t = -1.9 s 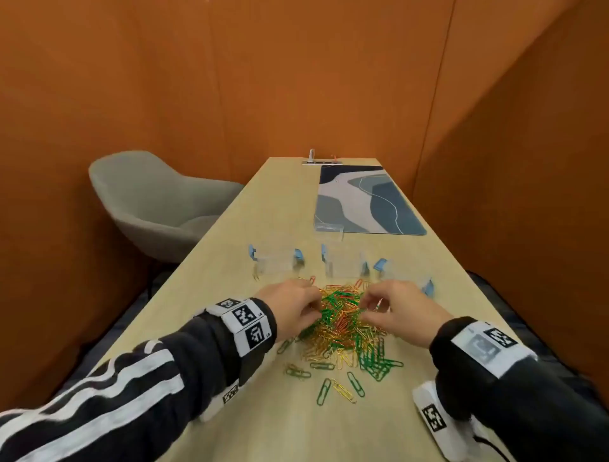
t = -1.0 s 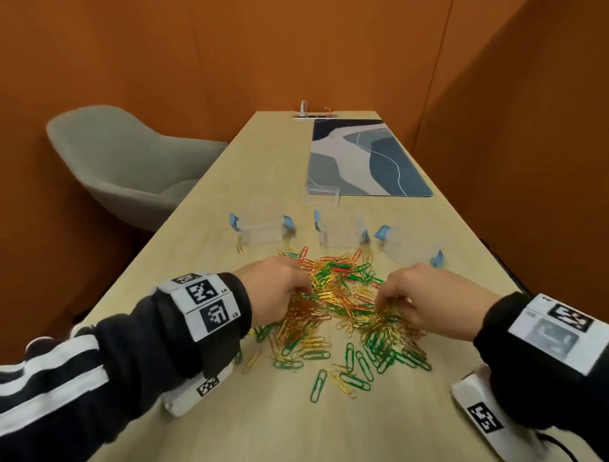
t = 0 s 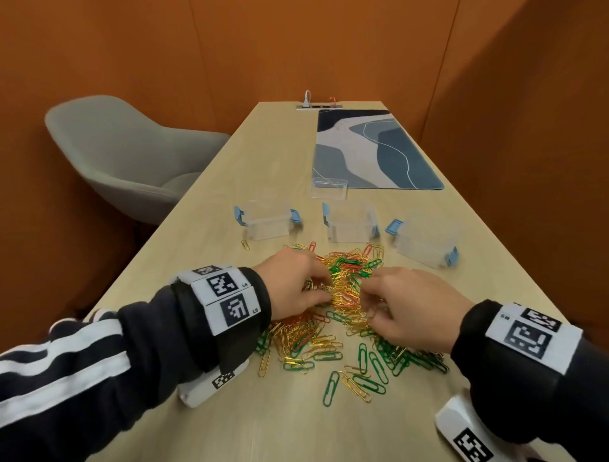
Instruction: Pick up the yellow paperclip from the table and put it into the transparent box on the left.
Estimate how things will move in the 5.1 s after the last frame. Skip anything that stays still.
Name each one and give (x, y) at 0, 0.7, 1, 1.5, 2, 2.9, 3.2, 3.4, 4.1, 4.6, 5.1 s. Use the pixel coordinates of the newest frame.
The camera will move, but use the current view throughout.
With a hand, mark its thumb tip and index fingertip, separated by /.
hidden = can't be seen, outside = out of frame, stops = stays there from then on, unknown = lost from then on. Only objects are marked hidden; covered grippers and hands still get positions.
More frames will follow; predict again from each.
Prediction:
bunch of yellow paperclips: hidden (294, 263) (288, 271) (275, 285) (262, 300) (303, 310) (327, 320) (303, 314) (316, 316) (324, 317) hidden
left hand: (330, 292)/(334, 283) (292, 269)/(307, 267) (286, 287)/(292, 288) (293, 335)/(296, 327) (264, 292)/(272, 287) (320, 294)/(325, 306) (336, 291)/(351, 315) (329, 292)/(330, 312) (343, 348)/(345, 335) (338, 281)/(351, 322) (286, 205)/(282, 215)
right hand: (373, 306)/(363, 309) (337, 301)/(331, 289) (339, 293)/(340, 298) (323, 355)/(314, 329) (320, 320)/(318, 321) (345, 303)/(343, 303) (340, 295)/(334, 302) (369, 283)/(356, 286) (356, 332)/(353, 332) (355, 293)/(347, 284) (379, 331)/(376, 306)

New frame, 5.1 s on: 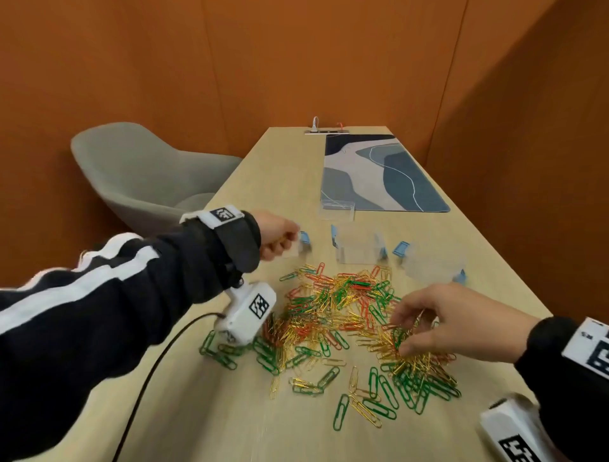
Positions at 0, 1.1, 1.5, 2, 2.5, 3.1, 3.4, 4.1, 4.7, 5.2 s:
pile of colored paperclips: (338, 331) (351, 340) stops
left hand: (297, 227)/(293, 237) (352, 342)/(356, 311) (321, 306)/(318, 306) (323, 290)/(321, 300) (336, 311)/(328, 310) (347, 318)/(340, 329) (334, 290)/(323, 299) (411, 377)/(418, 362) (368, 327)/(365, 322) (375, 351)/(373, 348)
right hand: (389, 354)/(386, 329) (361, 359)/(355, 330) (372, 351)/(372, 347) (341, 320)/(339, 316) (368, 319)/(368, 317) (428, 371)/(423, 362) (406, 388)/(404, 363) (433, 333)/(429, 352) (397, 372)/(389, 346) (376, 361)/(375, 342)

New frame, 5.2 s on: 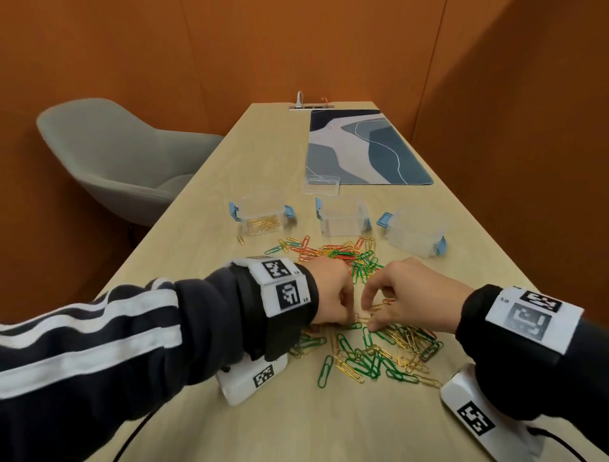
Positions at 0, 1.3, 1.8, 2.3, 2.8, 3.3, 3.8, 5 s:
pile of colored paperclips: (354, 314) (354, 314) (354, 314) (354, 314) (354, 314) (313, 309) (321, 316) (332, 321)
left hand: (358, 315)/(356, 313) (312, 261)/(309, 270) (274, 171)/(278, 184) (216, 359)/(222, 325) (242, 259)/(245, 242) (281, 301)/(287, 262) (284, 289)/(298, 285) (302, 278)/(303, 276)
right hand: (359, 324)/(358, 307) (352, 271)/(342, 275) (379, 362)/(368, 323) outside outside (325, 367)/(322, 362) (338, 334)/(331, 292) (336, 285)/(328, 274)

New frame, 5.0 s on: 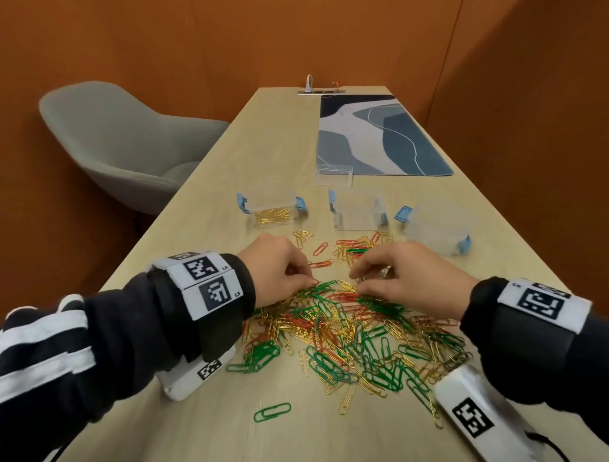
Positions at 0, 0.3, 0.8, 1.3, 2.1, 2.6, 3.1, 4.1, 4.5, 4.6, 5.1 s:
left hand: (316, 277)/(315, 274) (323, 278)/(325, 262) (357, 275)/(351, 246) (331, 257)/(339, 261) (354, 298)/(353, 271) (333, 278)/(337, 266) (332, 264)/(349, 272) (302, 238)/(318, 232) (299, 262)/(304, 255) (299, 267)/(302, 260) (300, 272)/(299, 270)
right hand: (352, 285)/(343, 272) (357, 299)/(341, 275) (370, 299)/(371, 297) (371, 281)/(363, 274) (365, 296)/(362, 282) (366, 274)/(367, 271) (358, 264)/(360, 259) (375, 271)/(362, 257) (402, 240)/(383, 226) (397, 237)/(382, 222) (383, 254)/(374, 239)

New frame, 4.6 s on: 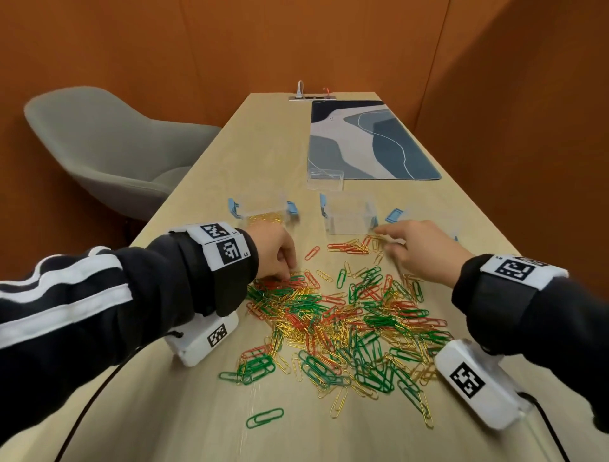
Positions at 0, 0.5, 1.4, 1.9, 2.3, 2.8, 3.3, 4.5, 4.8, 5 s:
left hand: (291, 272)/(294, 264) (292, 276)/(290, 275) (343, 261)/(342, 260) (358, 307)/(358, 297) (362, 292)/(362, 280) (361, 295)/(358, 290) (326, 250)/(317, 251) (313, 245)/(313, 242) (307, 286)/(307, 277) (318, 300)/(326, 285)
right hand: (387, 240)/(372, 225) (374, 257)/(364, 243) (396, 296)/(380, 284) (388, 311)/(388, 300) (389, 279)/(386, 283) (372, 306)/(376, 292) (377, 296)/(382, 293) (366, 302)/(361, 291) (365, 296)/(367, 299) (353, 305)/(342, 299)

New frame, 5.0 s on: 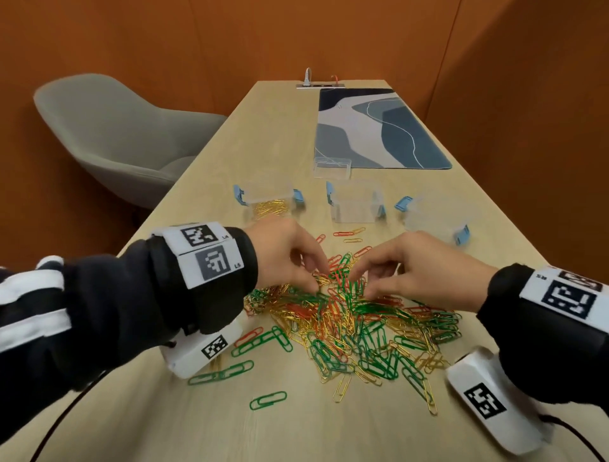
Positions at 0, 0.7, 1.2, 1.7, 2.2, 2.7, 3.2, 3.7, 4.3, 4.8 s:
bunch of yellow paperclips: hidden hidden hidden (284, 281) (273, 279) (263, 277) (250, 274) hidden hidden hidden
pile of colored paperclips: (347, 319) (342, 326) (326, 325) stops
left hand: (323, 287)/(331, 272) (315, 329)/(336, 297) (309, 286)/(311, 280) (301, 257)/(304, 279) (290, 272)/(300, 285) (282, 334)/(290, 315) (273, 273)/(260, 275) (297, 293)/(307, 298) (293, 315)/(296, 305) (291, 318)/(294, 308)
right hand: (358, 292)/(347, 286) (332, 331)/(320, 299) (328, 326)/(317, 298) (342, 308)/(327, 314) (329, 316)/(318, 307) (324, 323)/(316, 315) (330, 304)/(317, 296) (322, 312)/(306, 281) (311, 321)/(306, 303) (311, 310)/(306, 294)

